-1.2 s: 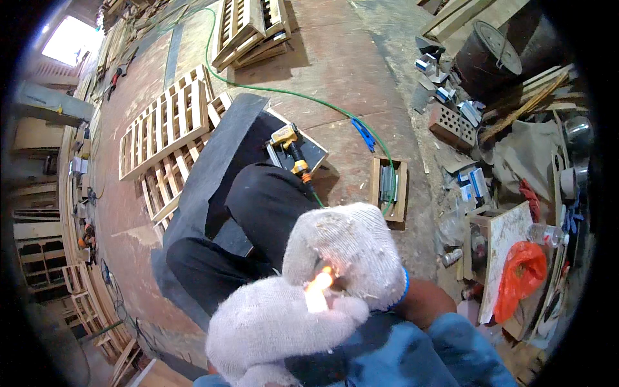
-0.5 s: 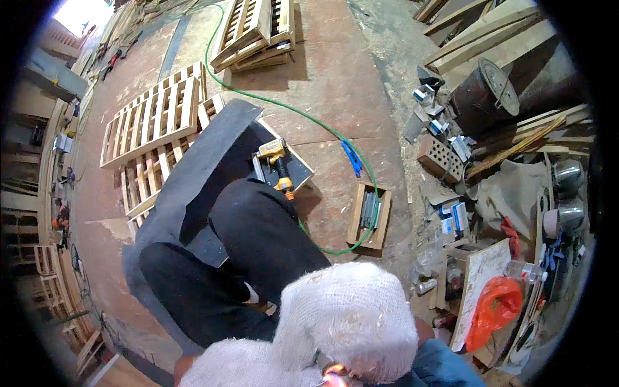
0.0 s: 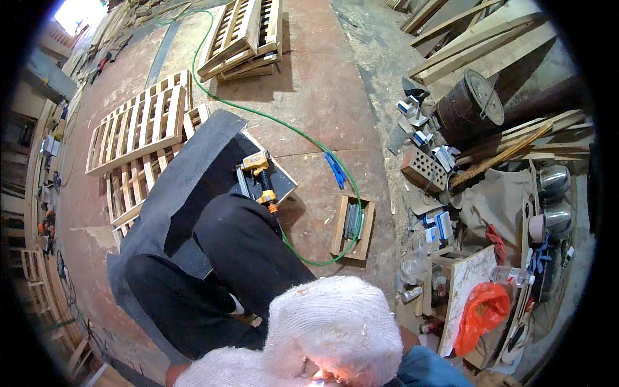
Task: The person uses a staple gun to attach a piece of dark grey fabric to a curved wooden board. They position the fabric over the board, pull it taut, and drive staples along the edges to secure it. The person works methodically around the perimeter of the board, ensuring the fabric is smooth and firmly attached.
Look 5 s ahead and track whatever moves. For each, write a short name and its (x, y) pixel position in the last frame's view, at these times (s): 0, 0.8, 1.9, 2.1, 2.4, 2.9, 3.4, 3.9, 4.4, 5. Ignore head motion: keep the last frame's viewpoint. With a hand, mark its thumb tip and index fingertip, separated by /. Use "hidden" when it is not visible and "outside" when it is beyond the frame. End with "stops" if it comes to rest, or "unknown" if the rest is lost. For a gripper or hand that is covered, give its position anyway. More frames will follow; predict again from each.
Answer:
small green lighter: hidden hidden hidden hidden (342, 251) (472, 275) (464, 286) hidden hidden hidden
yellow pneumatic staple gun: (258, 174) (258, 174) (258, 174) (258, 174) (258, 174) (258, 174) (258, 174) (245, 178) (266, 172) (195, 180)
dark grey fabric sheet: (181, 184) (181, 184) (181, 184) (181, 184) (181, 184) (181, 184) (179, 193) (173, 188) (168, 193) (172, 213)
left hand: (253, 356)/(287, 300) (249, 342)/(282, 288) (241, 342)/(281, 284) (235, 331)/(275, 276) (191, 292)/(235, 245) (139, 218)/(153, 205) (197, 248)/(200, 248) (106, 194)/(104, 192) (207, 250)/(197, 231) (182, 219)/(175, 209)
right hand: (272, 335)/(275, 333) (282, 326)/(280, 323) (289, 308)/(283, 310) (283, 301)/(277, 306) (330, 242)/(316, 257) (468, 274)/(473, 273) (332, 230)/(338, 225) (261, 193)/(269, 180) (276, 181)/(283, 171) (207, 186)/(211, 178)

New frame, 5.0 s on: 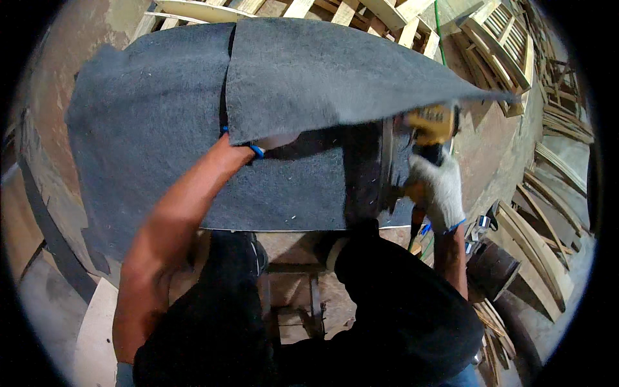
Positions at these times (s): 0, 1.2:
yellow pneumatic staple gun: (426, 143) (381, 111)
dark grey fabric sheet: (305, 92) (290, 85)
green air hose: (440, 44) (394, 224)
left hand: (309, 116)/(311, 90) (311, 169)/(326, 135)
right hand: (418, 158)/(421, 148) (371, 125)/(377, 132)

